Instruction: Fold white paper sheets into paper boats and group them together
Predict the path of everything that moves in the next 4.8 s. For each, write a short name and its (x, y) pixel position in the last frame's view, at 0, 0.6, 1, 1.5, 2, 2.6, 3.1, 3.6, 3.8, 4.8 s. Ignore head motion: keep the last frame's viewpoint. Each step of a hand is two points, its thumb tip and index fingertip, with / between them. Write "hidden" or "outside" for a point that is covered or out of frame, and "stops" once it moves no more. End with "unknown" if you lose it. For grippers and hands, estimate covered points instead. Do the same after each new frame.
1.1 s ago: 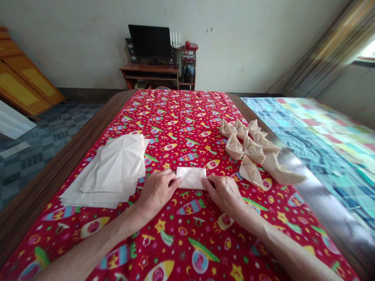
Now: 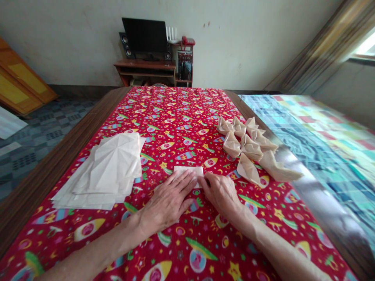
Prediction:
white paper sheet: (189, 176) (189, 178) (189, 177) (189, 177) (189, 178) (191, 170) (193, 176) (194, 175) stops
left hand: (193, 201)/(200, 181) (188, 200)/(192, 180) (191, 197)/(194, 176) (180, 201)/(186, 183) (174, 191)/(179, 187) (167, 185)/(176, 181) (187, 197)/(191, 192) (185, 188)/(183, 193) (184, 186)/(181, 191) (185, 187)/(195, 177)
right hand: (202, 178)/(207, 186) (200, 215)/(196, 188) (196, 193)/(194, 174) (199, 211)/(195, 186) (207, 182)/(209, 182) (207, 176)/(209, 178) (199, 193)/(198, 195) (210, 201)/(202, 196) (209, 201)/(200, 193) (208, 200)/(200, 193)

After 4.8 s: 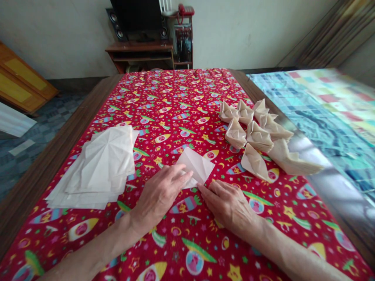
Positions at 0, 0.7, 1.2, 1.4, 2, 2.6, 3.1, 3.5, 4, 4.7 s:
white paper sheet: (193, 168) (191, 169) (189, 171) (189, 172) (190, 170) (190, 181) (185, 176) (184, 175) (184, 173) (189, 174)
left hand: (182, 183)/(192, 173) (186, 208)/(195, 184) (164, 204)/(176, 190) (161, 202)/(169, 191) (180, 197)/(192, 187) (168, 186)/(184, 180) (166, 201)/(183, 190) (167, 201)/(185, 189) (171, 205)/(186, 191) (172, 207)/(186, 192)
right hand: (207, 197)/(199, 189) (205, 196)/(198, 188) (204, 197)/(197, 186) (204, 196)/(197, 186) (217, 169)/(204, 162) (200, 208)/(196, 206) (194, 182)/(198, 186) (191, 179)/(197, 182) (192, 178)/(197, 181) (190, 229)/(186, 195)

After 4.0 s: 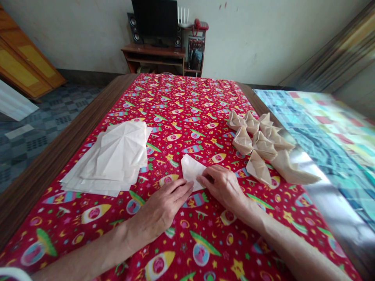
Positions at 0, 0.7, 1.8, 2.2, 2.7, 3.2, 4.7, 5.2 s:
white paper sheet: (193, 172) (198, 172) stops
left hand: (181, 199)/(195, 189) (181, 201)/(194, 190) (197, 191)/(203, 178) (193, 176)/(201, 156) (191, 176)/(194, 162) (192, 172)/(189, 164) (178, 175)/(189, 173) (200, 199)/(208, 181)
right hand: (200, 177)/(205, 181) (197, 224)/(195, 192) (211, 191)/(212, 189) (210, 182)/(218, 176) (215, 180)/(216, 177) (215, 180)/(215, 174) (216, 182)/(210, 179) (217, 184)/(211, 181)

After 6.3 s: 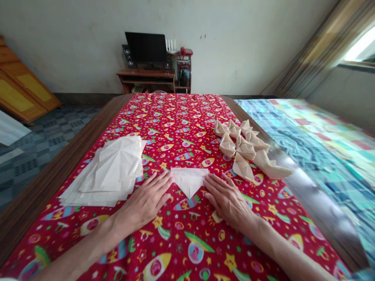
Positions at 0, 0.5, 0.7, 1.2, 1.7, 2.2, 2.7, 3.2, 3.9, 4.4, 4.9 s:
white paper sheet: (189, 180) (190, 180) (190, 180) (189, 180) (186, 173) (187, 173) (186, 172) (188, 171) (187, 170) stops
left hand: (170, 193)/(176, 181) (182, 177)/(183, 161) (180, 180)/(182, 170) (179, 173)/(181, 172) (171, 173)/(177, 176) (173, 181)/(174, 183) (171, 174)/(167, 179) (182, 183)/(196, 177) (191, 196)/(197, 177) (169, 195)/(178, 179) (171, 180)/(178, 164)
right hand: (207, 193)/(201, 183) (202, 179)/(202, 164) (202, 180)/(202, 163) (202, 174)/(199, 169) (200, 177)/(200, 178) (202, 180)/(200, 183) (202, 174)/(206, 179) (201, 174)/(208, 178) (198, 197)/(190, 177) (203, 194)/(196, 179) (190, 179)/(192, 175)

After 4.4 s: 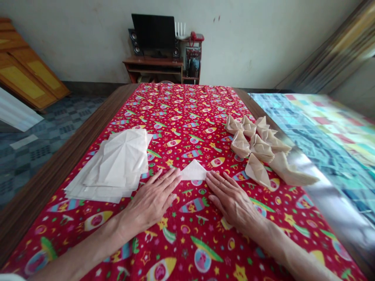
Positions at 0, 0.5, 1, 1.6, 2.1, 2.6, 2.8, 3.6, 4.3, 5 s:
white paper sheet: (194, 172) (192, 171) (193, 169) (185, 163) (193, 166) (195, 173) (195, 174) (195, 179) stops
left hand: (174, 195)/(185, 179) (177, 179)/(185, 163) (182, 175)/(188, 168) (191, 167)/(190, 149) (191, 165)/(196, 152) (193, 165)/(198, 153) (188, 166)/(196, 156) (188, 178)/(197, 171) (186, 178)/(199, 169) (188, 191)/(195, 189)
right hand: (212, 197)/(204, 180) (197, 180)/(199, 175) (200, 175)/(197, 174) (195, 171)/(196, 174) (199, 165)/(199, 163) (200, 165)/(200, 166) (203, 169)/(202, 169) (206, 179)/(204, 179) (206, 179)/(205, 181) (206, 181)/(202, 179)

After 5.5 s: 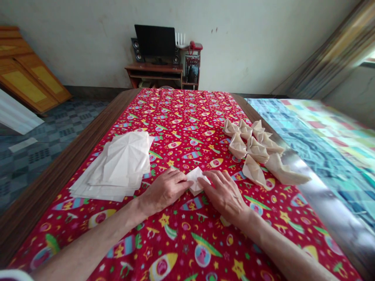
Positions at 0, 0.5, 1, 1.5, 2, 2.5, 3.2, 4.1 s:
left hand: (188, 187)/(194, 184) (190, 189)/(195, 187) (189, 189)/(193, 189) (188, 188)/(193, 187) (191, 184)/(191, 186) (191, 185)/(192, 179) (186, 182)/(191, 181) (183, 177)/(182, 181)
right hand: (205, 185)/(199, 181) (204, 190)/(200, 190) (201, 189)/(196, 185) (199, 191)/(199, 189) (198, 192)/(195, 193) (205, 189)/(198, 190) (204, 187)/(200, 189) (204, 179)/(207, 184)

